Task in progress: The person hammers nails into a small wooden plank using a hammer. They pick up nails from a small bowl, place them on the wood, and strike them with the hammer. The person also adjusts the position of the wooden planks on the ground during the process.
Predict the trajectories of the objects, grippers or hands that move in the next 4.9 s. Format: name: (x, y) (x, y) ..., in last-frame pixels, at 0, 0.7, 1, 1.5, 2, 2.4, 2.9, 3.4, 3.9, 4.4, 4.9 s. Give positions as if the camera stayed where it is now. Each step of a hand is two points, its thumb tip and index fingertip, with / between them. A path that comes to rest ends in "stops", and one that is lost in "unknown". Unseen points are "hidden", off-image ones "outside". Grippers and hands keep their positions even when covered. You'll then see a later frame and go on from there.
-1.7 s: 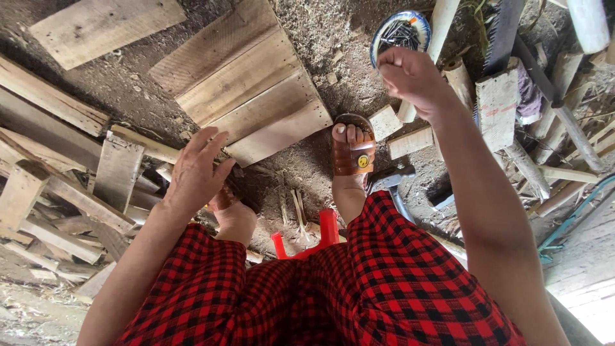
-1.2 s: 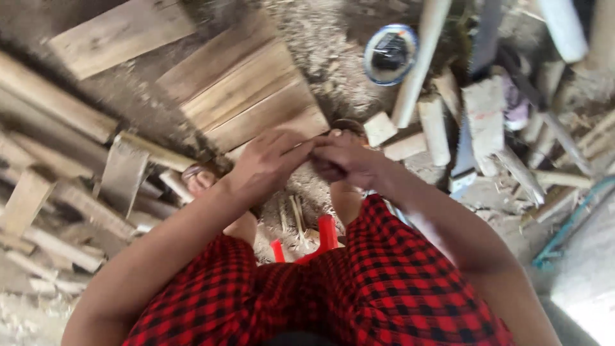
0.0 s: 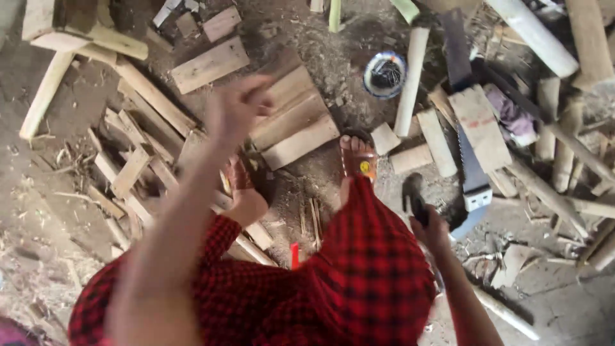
claw hammer: (419, 210) (354, 93) (347, 77) (342, 86) (328, 72) (312, 71) (320, 67) (303, 69) (310, 69) (308, 64) (308, 69)
left hand: (264, 94)/(267, 82) (296, 66)/(296, 64) (294, 64)/(294, 63) (293, 61)/(292, 62) (295, 64)/(294, 66) (294, 63)/(292, 64) (295, 63)/(293, 64) (293, 63)/(291, 67) (295, 63)/(290, 65) (310, 93)/(277, 59) (297, 84)/(276, 58)
right hand: (410, 219)/(421, 210) (356, 109)/(351, 108) (349, 97)/(341, 95) (336, 107)/(347, 99) (326, 93)/(334, 89) (316, 92)/(320, 83) (320, 91)/(324, 81) (310, 87)/(312, 74) (315, 86)/(314, 71) (314, 84)/(314, 63) (314, 87)/(312, 71)

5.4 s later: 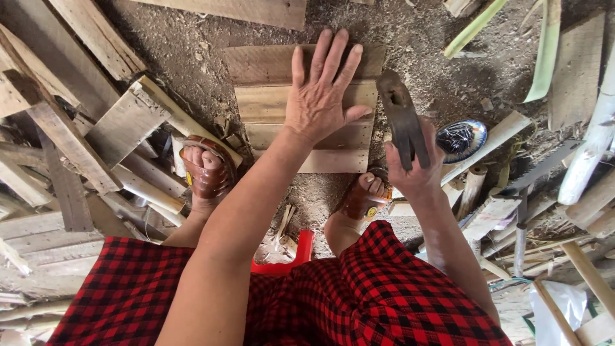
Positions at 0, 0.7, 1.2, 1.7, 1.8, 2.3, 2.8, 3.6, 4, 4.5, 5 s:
claw hammer: (405, 123) (391, 128) (402, 131) (394, 116) (409, 113) (411, 114) (411, 124) (403, 111) (432, 114) (418, 192) (361, 217)
left hand: (375, 111)/(358, 45) (373, 104)/(362, 46) (370, 102)/(362, 46) (369, 103)/(362, 48) (369, 102)/(362, 46) (370, 102)/(362, 48) (368, 102)/(359, 48) (368, 100)/(361, 46) (370, 101)/(372, 54) (360, 109)/(371, 67) (416, 116)/(426, 110)
right hand: (391, 139)/(405, 121) (386, 143)/(403, 128) (397, 143)/(406, 120) (394, 141)/(407, 117) (400, 134)/(414, 109) (401, 131)/(410, 106) (404, 140)/(406, 114) (392, 132)/(407, 97) (409, 139)/(421, 137) (398, 207)/(408, 202) (354, 224)/(361, 199)

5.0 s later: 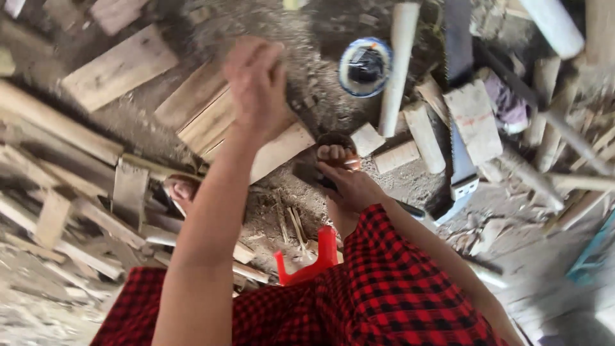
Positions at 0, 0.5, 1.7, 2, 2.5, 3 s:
left hand: (284, 64)/(278, 53) (362, 83)/(360, 76) (366, 64)/(374, 62) (358, 71)/(365, 79) (370, 60)/(376, 46) (369, 77)/(369, 76)
right hand: (325, 192)/(318, 165) (326, 183)/(322, 157) stops

